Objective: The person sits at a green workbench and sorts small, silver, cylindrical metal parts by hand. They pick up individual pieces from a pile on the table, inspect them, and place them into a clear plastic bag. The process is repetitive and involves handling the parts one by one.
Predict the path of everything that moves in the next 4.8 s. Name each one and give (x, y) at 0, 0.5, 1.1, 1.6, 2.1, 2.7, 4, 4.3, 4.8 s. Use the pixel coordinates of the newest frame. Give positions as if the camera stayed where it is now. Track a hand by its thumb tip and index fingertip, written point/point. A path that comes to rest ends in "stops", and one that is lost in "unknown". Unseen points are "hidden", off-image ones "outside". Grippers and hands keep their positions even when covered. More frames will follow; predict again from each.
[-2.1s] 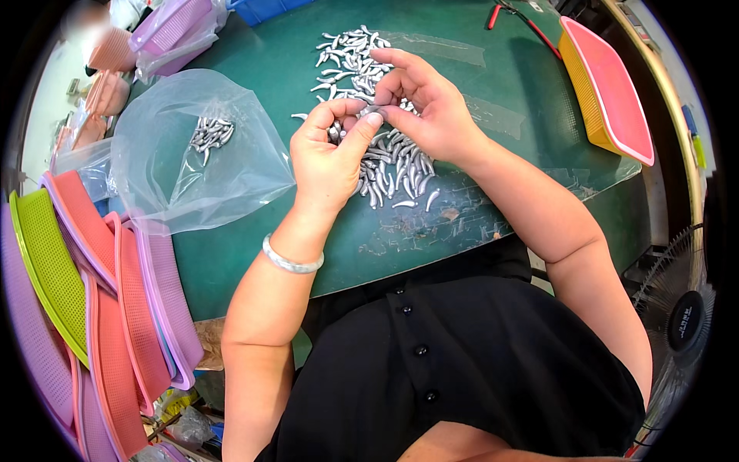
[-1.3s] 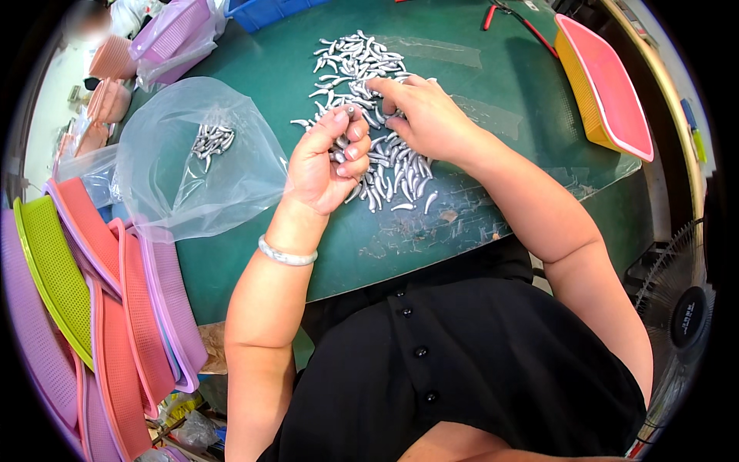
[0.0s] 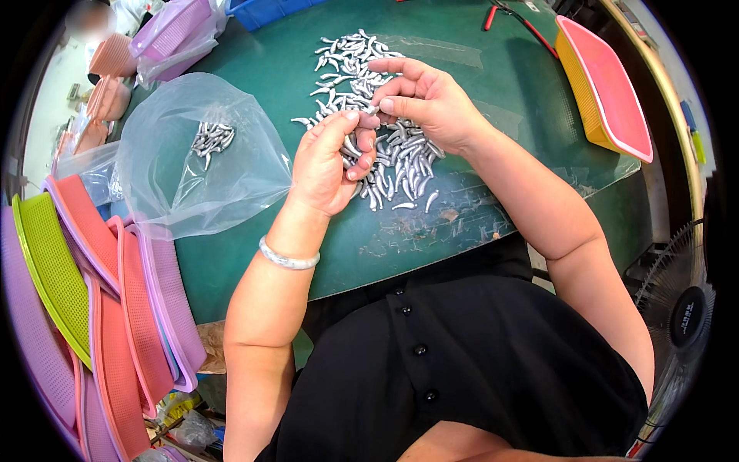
handful of silver metal parts: (350, 150) (352, 152) (348, 151) (336, 132) (331, 136) (340, 144) (338, 132) (338, 130) (343, 147)
curved silver metal part: (371, 111) (372, 113) (372, 116) (363, 115) (336, 121) hidden hidden hidden hidden
left hand: (347, 112)/(372, 123) (362, 118)/(367, 119) (356, 118)/(360, 109) (370, 121)/(362, 105) (324, 108)/(330, 110) (346, 117)/(344, 110) (367, 124)/(365, 114) (367, 121)/(364, 110) (338, 108)/(356, 111)
right hand: (385, 101)/(370, 68) (383, 115)/(371, 58) (386, 123)/(367, 65) (383, 122)/(367, 67) (391, 121)/(366, 77) (394, 117)/(365, 79) (382, 120)/(359, 81) (382, 117)/(369, 66) (381, 117)/(369, 59)

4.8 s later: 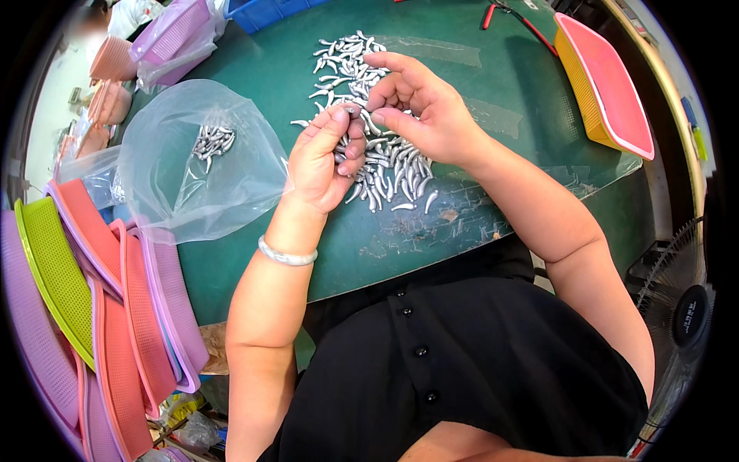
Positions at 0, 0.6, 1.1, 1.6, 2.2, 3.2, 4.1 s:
handful of silver metal parts: (342, 148) (342, 144) (346, 151) hidden hidden (357, 157) hidden
curved silver metal part: hidden (396, 121) (369, 122) (370, 122) (364, 111) (481, 60) hidden
left hand: (337, 109)/(354, 112) (335, 111)/(349, 116) (344, 111)/(352, 118) (356, 115)/(357, 119) (358, 117)/(359, 115) (366, 126)/(374, 121) (363, 119)/(371, 111)
right hand: (379, 118)/(366, 60) (382, 107)/(368, 86) (383, 113)/(365, 95) (381, 115)/(365, 93) (379, 109)/(366, 82) (485, 65)/(465, 11) (390, 121)/(352, 71)

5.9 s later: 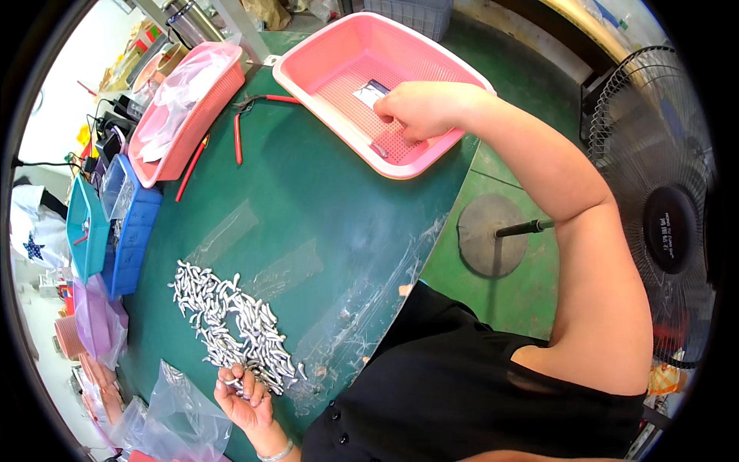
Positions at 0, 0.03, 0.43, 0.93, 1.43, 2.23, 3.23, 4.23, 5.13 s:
handful of silver metal parts: (239, 386) (239, 385) (243, 381) (250, 385) (257, 400) (251, 366) (255, 358) (241, 363) (238, 361)
curved silver metal part: hidden hidden (372, 114) (273, 158) (241, 254) (189, 255) hidden hidden hidden
left hand: (216, 381)/(227, 378) (217, 381)/(228, 378) (225, 372)/(232, 370) (230, 377)/(234, 376) (237, 396)/(242, 394) (232, 364)/(235, 362) (231, 359)/(233, 350) (217, 361)/(222, 356) (217, 361)/(221, 356)
right hand: (414, 130)/(393, 119) (413, 131)/(393, 121) (387, 114)/(359, 101) (288, 145)/(259, 145) (252, 244)/(229, 238) (191, 248)/(188, 246) (105, 209)/(101, 187) (232, 349)/(204, 354) (276, 376)/(214, 354)

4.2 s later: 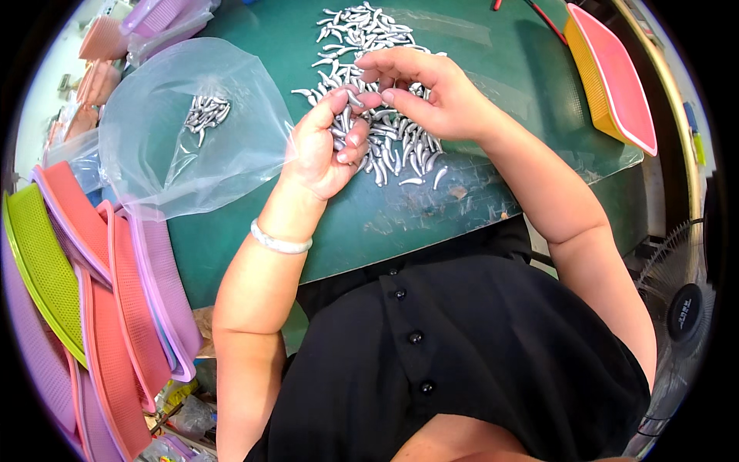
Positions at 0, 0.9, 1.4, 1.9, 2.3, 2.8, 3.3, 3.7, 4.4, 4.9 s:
clear plastic bag: (194, 129) (194, 129) (194, 129) (194, 129) (194, 129) (198, 179) (205, 127) (216, 123) (242, 133) (242, 133)
handful of silver metal parts: (342, 127) (341, 123) (311, 134) (189, 118) (216, 152) (221, 149) hidden hidden hidden hidden
curved silver metal part: hidden hidden hidden hidden hidden hidden hidden hidden (397, 67) (381, 81)
left hand: (339, 94)/(352, 93) (334, 95)/(352, 92) (293, 94)/(309, 88) (175, 97)/(179, 89) (171, 118)/(157, 113) (239, 218)/(239, 205) (248, 158)/(256, 142) (240, 169)/(251, 141) (395, 115)/(396, 89) (381, 84)/(375, 69)
right hand: (393, 92)/(362, 64) (384, 167)/(349, 83) (378, 137)/(353, 110) (388, 119)/(366, 110) (392, 128)/(370, 112) (407, 115)/(373, 103) (409, 115)/(379, 103) (411, 110)/(382, 98) (404, 73)/(382, 41) (400, 82)/(378, 37)

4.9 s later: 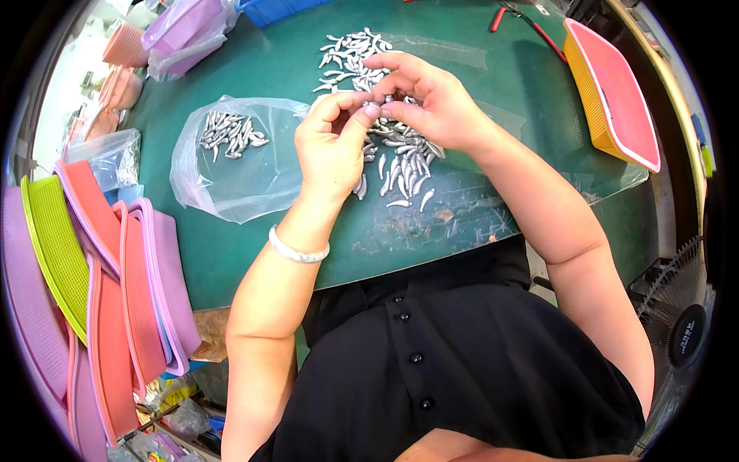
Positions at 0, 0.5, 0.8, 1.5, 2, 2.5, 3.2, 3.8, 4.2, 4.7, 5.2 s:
curved silver metal part: (372, 106) (359, 99) (364, 101) (369, 108) (369, 104) hidden hidden hidden hidden hidden hidden
curved silver metal part: hidden hidden hidden hidden hidden (388, 103) (370, 106) (361, 104) (348, 101) hidden hidden
curved silver metal part: hidden hidden hidden hidden hidden hidden hidden hidden hidden (373, 106) (376, 121)
left hand: (372, 109)/(367, 95) (350, 103)/(349, 90) (356, 108)/(353, 91) (366, 117)/(362, 101) (360, 112)/(362, 101) (384, 117)/(379, 114) (375, 115)/(368, 106) (356, 105)/(359, 99) (334, 99)/(350, 105) (357, 108)/(368, 104) (389, 123)/(388, 109)
right hand: (390, 107)/(368, 65) (388, 107)/(369, 66) (386, 103)/(371, 61) (387, 106)/(369, 66) (385, 105)/(370, 65) (393, 81)/(382, 52) (382, 105)/(366, 74) (384, 101)/(368, 65) (385, 98)/(370, 61) (389, 99)/(374, 51) (386, 108)/(366, 50)

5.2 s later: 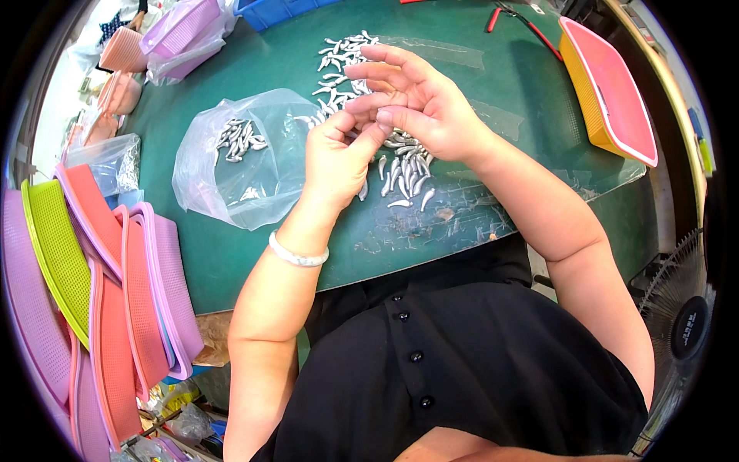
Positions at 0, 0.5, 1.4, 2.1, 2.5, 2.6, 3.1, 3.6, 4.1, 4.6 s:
curved silver metal part: (376, 122) (370, 105) (357, 108) hidden hidden hidden hidden hidden hidden hidden
left hand: (389, 124)/(387, 111) (375, 115)/(372, 105) (350, 108)/(359, 113) (332, 107)/(346, 102) (345, 111)/(350, 105) (346, 112)/(351, 104) (366, 117)/(362, 110) (372, 115)/(367, 109) (364, 112)/(365, 110) (372, 116)/(373, 110)
right hand: (386, 110)/(366, 53) (385, 113)/(361, 74) (384, 119)/(363, 67) (400, 110)/(370, 88) (398, 115)/(368, 99) (399, 116)/(370, 100) (395, 114)/(364, 78) (385, 114)/(363, 66) (396, 142)/(361, 100) (385, 117)/(366, 81)

